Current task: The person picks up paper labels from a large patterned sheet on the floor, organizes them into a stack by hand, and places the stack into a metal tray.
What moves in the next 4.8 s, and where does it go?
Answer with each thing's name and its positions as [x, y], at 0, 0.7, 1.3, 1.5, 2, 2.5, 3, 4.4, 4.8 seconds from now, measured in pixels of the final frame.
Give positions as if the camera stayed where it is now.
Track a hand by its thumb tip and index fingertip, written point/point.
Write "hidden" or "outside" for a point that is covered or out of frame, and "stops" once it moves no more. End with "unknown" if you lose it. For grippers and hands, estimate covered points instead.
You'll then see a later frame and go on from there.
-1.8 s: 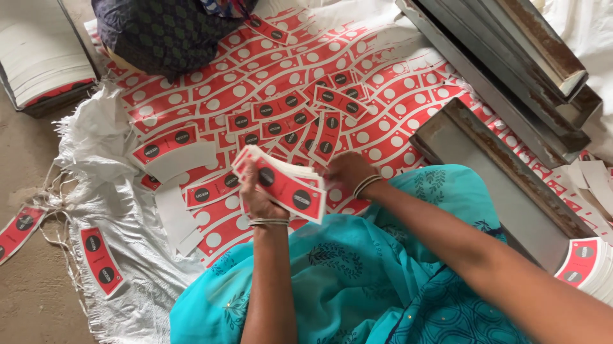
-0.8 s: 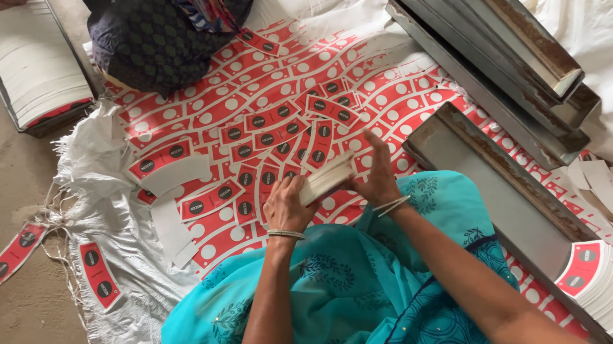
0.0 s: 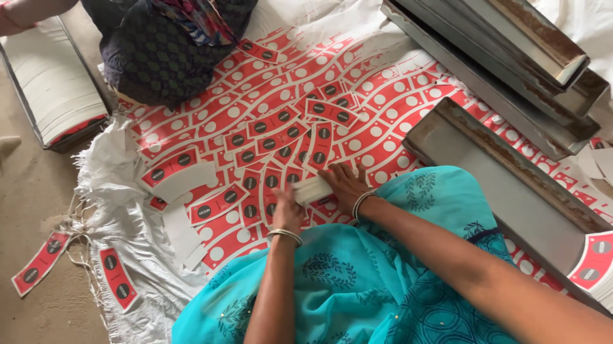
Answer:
stack of red paper labels: [312, 189] [320, 190] [326, 189] [323, 188] [321, 191] [322, 193] [328, 188] [568, 214] [538, 203]
left hand: [273, 190]/[291, 187] [326, 203]/[289, 158] [307, 210]/[304, 176] [300, 209]/[301, 175] [323, 199]/[301, 159] [314, 215]/[302, 171] [319, 202]/[309, 171] [305, 209]/[293, 191] [310, 227]/[301, 209]
right hand: [339, 202]/[320, 172] [339, 195]/[320, 175] [346, 190]/[348, 163] [343, 202]/[338, 165] [328, 203]/[326, 178] [343, 195]/[329, 176] [348, 185]/[337, 168] [545, 227]/[585, 205] [520, 205]/[534, 197]

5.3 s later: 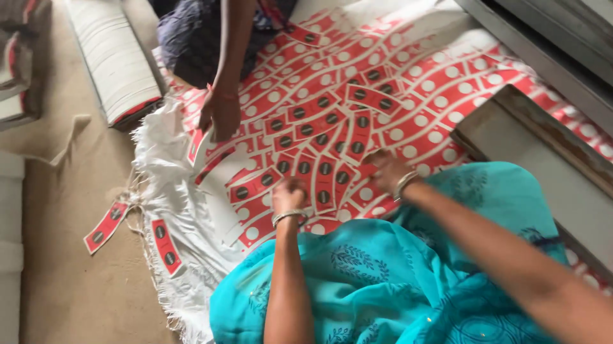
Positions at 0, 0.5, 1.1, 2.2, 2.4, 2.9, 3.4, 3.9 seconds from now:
bunch of red paper labels: [321, 182] [317, 185] [324, 185] [306, 182] [348, 197] [324, 183] [337, 196] [283, 188]
left hand: [300, 187]/[299, 184] [299, 198]/[278, 194] [310, 178]/[310, 176] [286, 170]/[286, 167] [327, 179]/[324, 181] [300, 167]/[303, 178] [297, 170]/[314, 186] [276, 165]/[273, 157]
right hand: [368, 178]/[362, 160] [338, 198]/[349, 175] [351, 188]/[361, 173] [438, 133]/[424, 134] [361, 176]/[356, 175] [386, 164]/[387, 146] [329, 187]/[334, 160] [342, 190]/[359, 165]

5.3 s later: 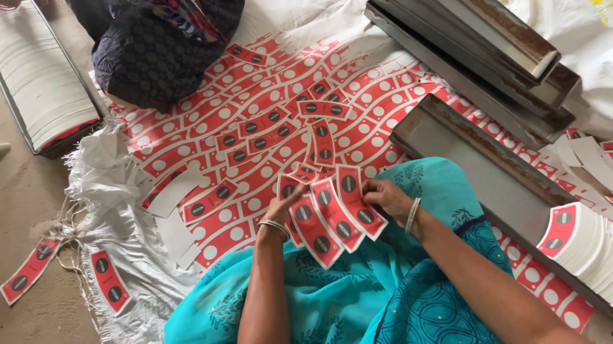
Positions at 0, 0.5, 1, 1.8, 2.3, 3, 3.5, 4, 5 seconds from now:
bunch of red paper labels: [324, 215] [299, 211] [326, 212] [328, 218] [331, 220] [316, 202] [310, 195] [309, 192] [274, 193]
left hand: [300, 188]/[302, 190] [294, 196]/[288, 190] [316, 205]/[309, 198] [331, 211]/[325, 200] [331, 206]/[334, 206] [294, 183]/[313, 178] [303, 179]/[302, 174] [298, 181]/[295, 185] [280, 182]/[276, 176]
right hand: [362, 199]/[356, 199] [406, 162]/[398, 162] [346, 189]/[355, 172] [341, 178]/[332, 185] [356, 208]/[352, 210] [321, 204]/[329, 182] [336, 184]/[337, 186] [342, 184]/[342, 188] [383, 164]/[379, 162]

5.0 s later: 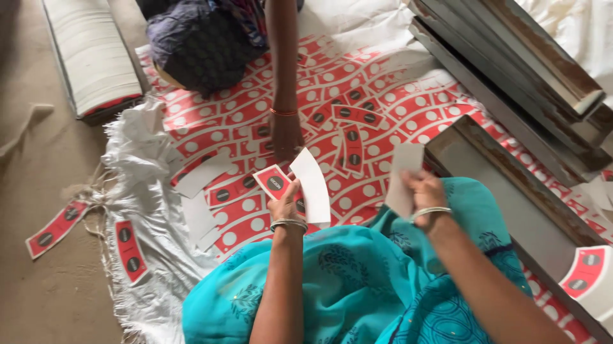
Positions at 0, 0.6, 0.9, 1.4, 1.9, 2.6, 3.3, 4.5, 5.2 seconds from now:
bunch of red paper labels: [292, 189] [324, 202] [324, 195] [335, 204] [280, 192] [304, 190] [300, 197] [365, 244] [303, 189]
left hand: [299, 180]/[295, 173] [327, 189]/[324, 188] [308, 189]/[341, 185] [341, 192]/[336, 176] [289, 184]/[287, 177] [315, 183]/[313, 182] [310, 189]/[310, 191] [373, 228]/[380, 207] [317, 179]/[316, 177]
right hand: [403, 174]/[399, 171] [357, 196]/[358, 197] [331, 215]/[329, 193] [371, 192]/[350, 201] [343, 175]/[356, 166] [332, 171]/[348, 151] [336, 167]/[347, 157] [390, 197]/[380, 174] [354, 166]/[358, 152]

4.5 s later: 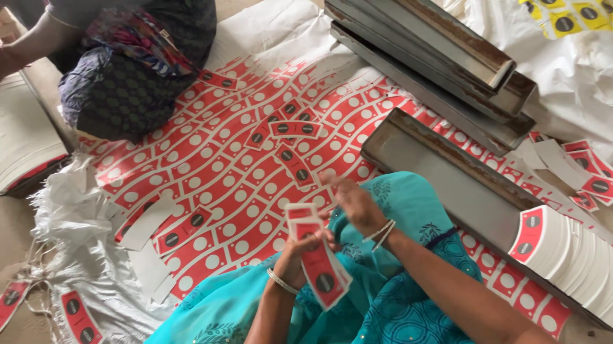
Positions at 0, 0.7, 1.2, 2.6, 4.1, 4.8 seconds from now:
bunch of red paper labels: [316, 255] [257, 209] [259, 208] hidden [215, 224] [207, 221]
thick block of red paper labels: hidden hidden hidden [534, 187] [74, 156] [79, 171]
red paper label with black circles: [295, 165] [299, 165] [302, 179] hidden hidden hidden
left hand: [319, 239]/[326, 214] [268, 196]/[268, 194] [269, 193]/[268, 194] unknown
right hand: [338, 200]/[324, 179] [309, 171]/[312, 156] [303, 162]/[292, 147] [493, 213]/[545, 211] [122, 161]/[138, 164] [117, 170]/[127, 178]

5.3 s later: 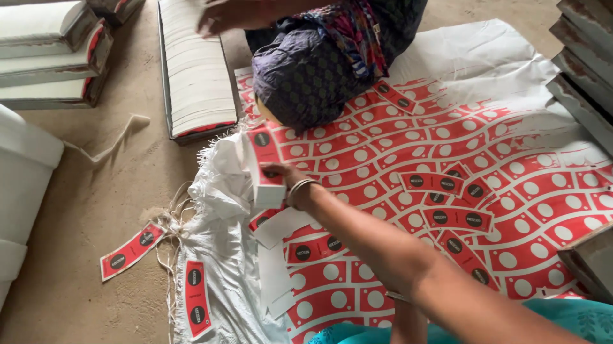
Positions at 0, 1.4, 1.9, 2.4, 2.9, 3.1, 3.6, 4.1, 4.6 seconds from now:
bunch of red paper labels: hidden hidden [364, 250] [418, 262] [430, 275] [418, 273] [430, 267] [440, 299] [480, 327]
thick block of red paper labels: [265, 167] [164, 170] stops
curved white-backed paper label: [282, 226] [278, 218] [319, 179] [494, 279] [540, 277] [591, 281] [499, 292] [550, 279] [482, 320]
left hand: [396, 237]/[398, 234] [399, 241]/[408, 246] [375, 238]/[372, 238] [445, 260]/[435, 248] [466, 290]/[451, 268] [450, 281]/[439, 265] [456, 282]/[447, 276] [462, 288]/[456, 281] [476, 295]/[501, 303]
right hand: [265, 166]/[264, 172] [300, 230]/[295, 198] [344, 198]/[342, 182] [534, 321]/[523, 303] [566, 321]/[566, 312] [602, 331]/[592, 309] [562, 337]/[561, 338] [600, 315]/[605, 315] [530, 299]/[528, 283]

